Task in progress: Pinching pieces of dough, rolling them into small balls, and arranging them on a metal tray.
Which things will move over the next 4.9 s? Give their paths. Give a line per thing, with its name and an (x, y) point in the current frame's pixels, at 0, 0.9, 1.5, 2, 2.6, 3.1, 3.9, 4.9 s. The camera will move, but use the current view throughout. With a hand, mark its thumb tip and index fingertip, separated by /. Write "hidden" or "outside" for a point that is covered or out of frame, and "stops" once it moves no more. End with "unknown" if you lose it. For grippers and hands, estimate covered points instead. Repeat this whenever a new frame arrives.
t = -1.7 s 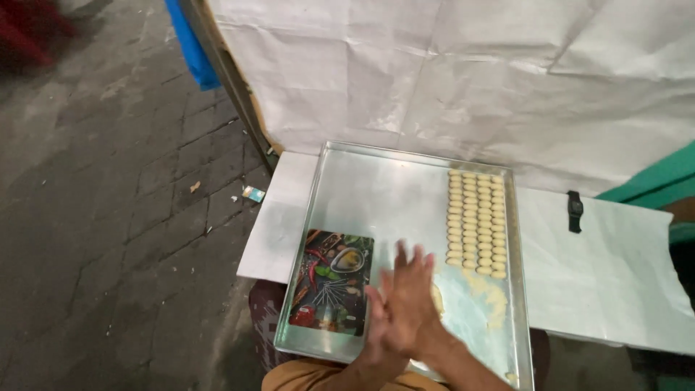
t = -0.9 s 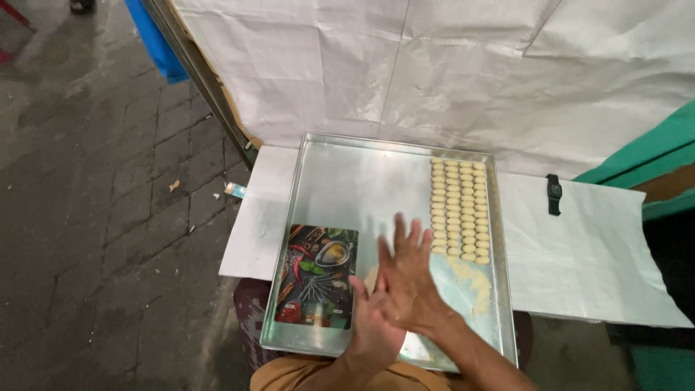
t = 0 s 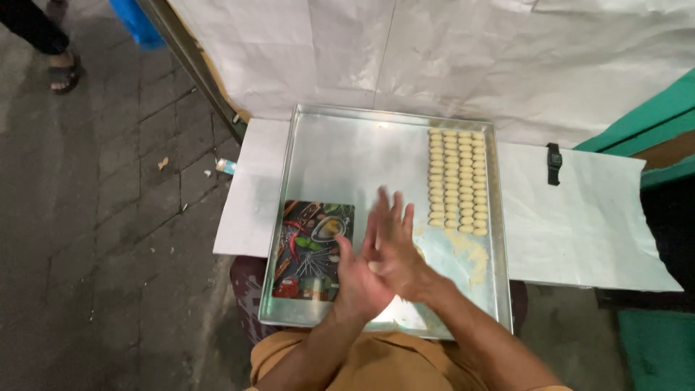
small oval dough piece: hidden (358, 232) (422, 157) (423, 130) stops
small oval dough piece: hidden hidden hidden hidden hidden hidden (432, 263) (323, 238)
left hand: (331, 228)/(368, 205) (317, 225)/(349, 201) (287, 245)/(312, 216) (265, 262)/(283, 238) (268, 264)/(284, 243) (375, 273)/(382, 257) (416, 292)/(416, 262) (324, 242)/(323, 234)
right hand: (367, 249)/(374, 200) (371, 244)/(365, 231) (424, 167)/(424, 158) (429, 136)/(426, 129) (433, 143)/(433, 137) (426, 266)/(420, 252) (432, 272)/(431, 265) (414, 274)/(411, 269)

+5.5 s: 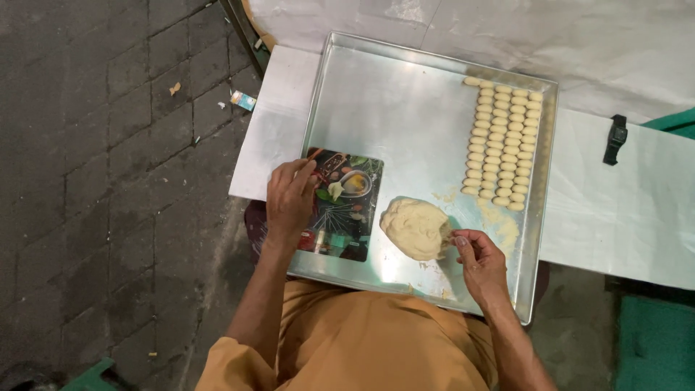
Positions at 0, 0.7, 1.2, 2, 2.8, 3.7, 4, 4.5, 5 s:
small oval dough piece: (336, 190) (336, 190) (336, 190) (370, 220) (391, 259) (333, 188) stops
left hand: (316, 176)/(316, 162) (315, 182)/(316, 170) (315, 183)/(318, 172) (367, 221)/(370, 212) (392, 265)/(395, 257) (309, 187)/(304, 168) (309, 186)/(306, 169) (310, 186)/(308, 170) (335, 194)/(329, 172)
right hand: (460, 237)/(454, 234) (461, 236)/(456, 235) (460, 236)/(455, 234) (398, 234)/(397, 227) (396, 261)/(399, 256) (457, 236)/(459, 227) (466, 233)/(464, 231) stops

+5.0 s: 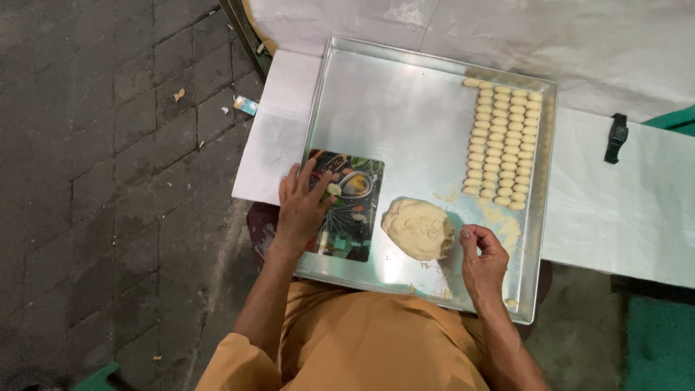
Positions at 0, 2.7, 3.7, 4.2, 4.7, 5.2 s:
left hand: (336, 195)/(330, 174) (357, 234)/(394, 178) (370, 237)/(406, 208) (363, 243)/(405, 187) (347, 218)/(384, 167) (400, 266)/(423, 232)
right hand: (467, 231)/(463, 230) (414, 225)/(377, 218) (347, 280)/(414, 204) (359, 277)/(402, 198) (394, 327)/(432, 232) (419, 278)/(437, 189)

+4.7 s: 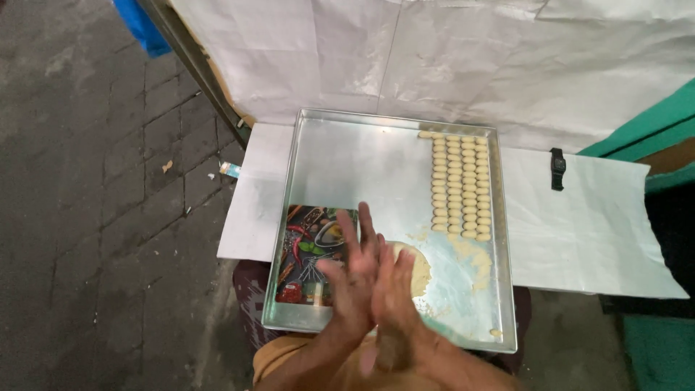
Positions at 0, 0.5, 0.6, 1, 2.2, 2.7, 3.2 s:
left hand: (316, 264)/(345, 215) (361, 299)/(372, 264) (336, 298)/(358, 260) (340, 331)/(358, 259) (350, 316)/(372, 264) (325, 295)/(357, 234) (325, 272)/(348, 221)
right hand: (360, 357)/(387, 265) (378, 307)/(383, 227) (380, 305)/(386, 226) (379, 308)/(384, 228) (343, 299)/(363, 234) (354, 306)/(370, 229) (373, 309)/(394, 242)

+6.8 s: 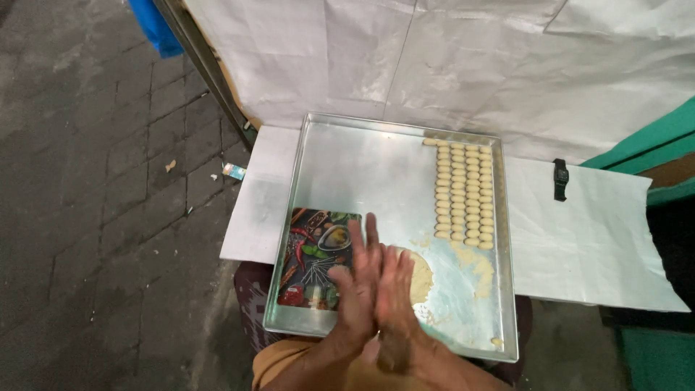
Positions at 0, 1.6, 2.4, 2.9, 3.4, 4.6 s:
left hand: (342, 273)/(366, 228) (318, 272)/(345, 227) (312, 269)/(343, 223) (321, 249)/(360, 213) (327, 254)/(368, 226) (326, 310)/(394, 243)
right hand: (367, 323)/(399, 254) (362, 316)/(367, 232) (354, 326)/(371, 247) (359, 274)/(354, 214) (344, 292)/(331, 243) (361, 305)/(348, 247)

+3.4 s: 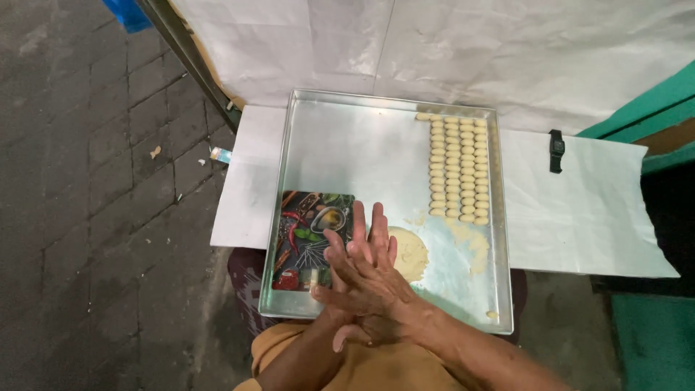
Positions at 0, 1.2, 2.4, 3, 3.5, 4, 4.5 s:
small oval dough piece: hidden hidden (409, 188) (422, 124) stops
left hand: (321, 239)/(363, 207) (322, 293)/(390, 223) (292, 242)/(322, 214) (270, 272)/(285, 246) (270, 279)/(289, 253) (403, 291)/(404, 266) (417, 292)/(419, 263)
right hand: (340, 276)/(324, 226) (358, 289)/(343, 231) (408, 199)/(409, 186) (426, 128)/(425, 124) (427, 144)/(427, 134) (428, 269)/(425, 254) (421, 261)/(419, 251)

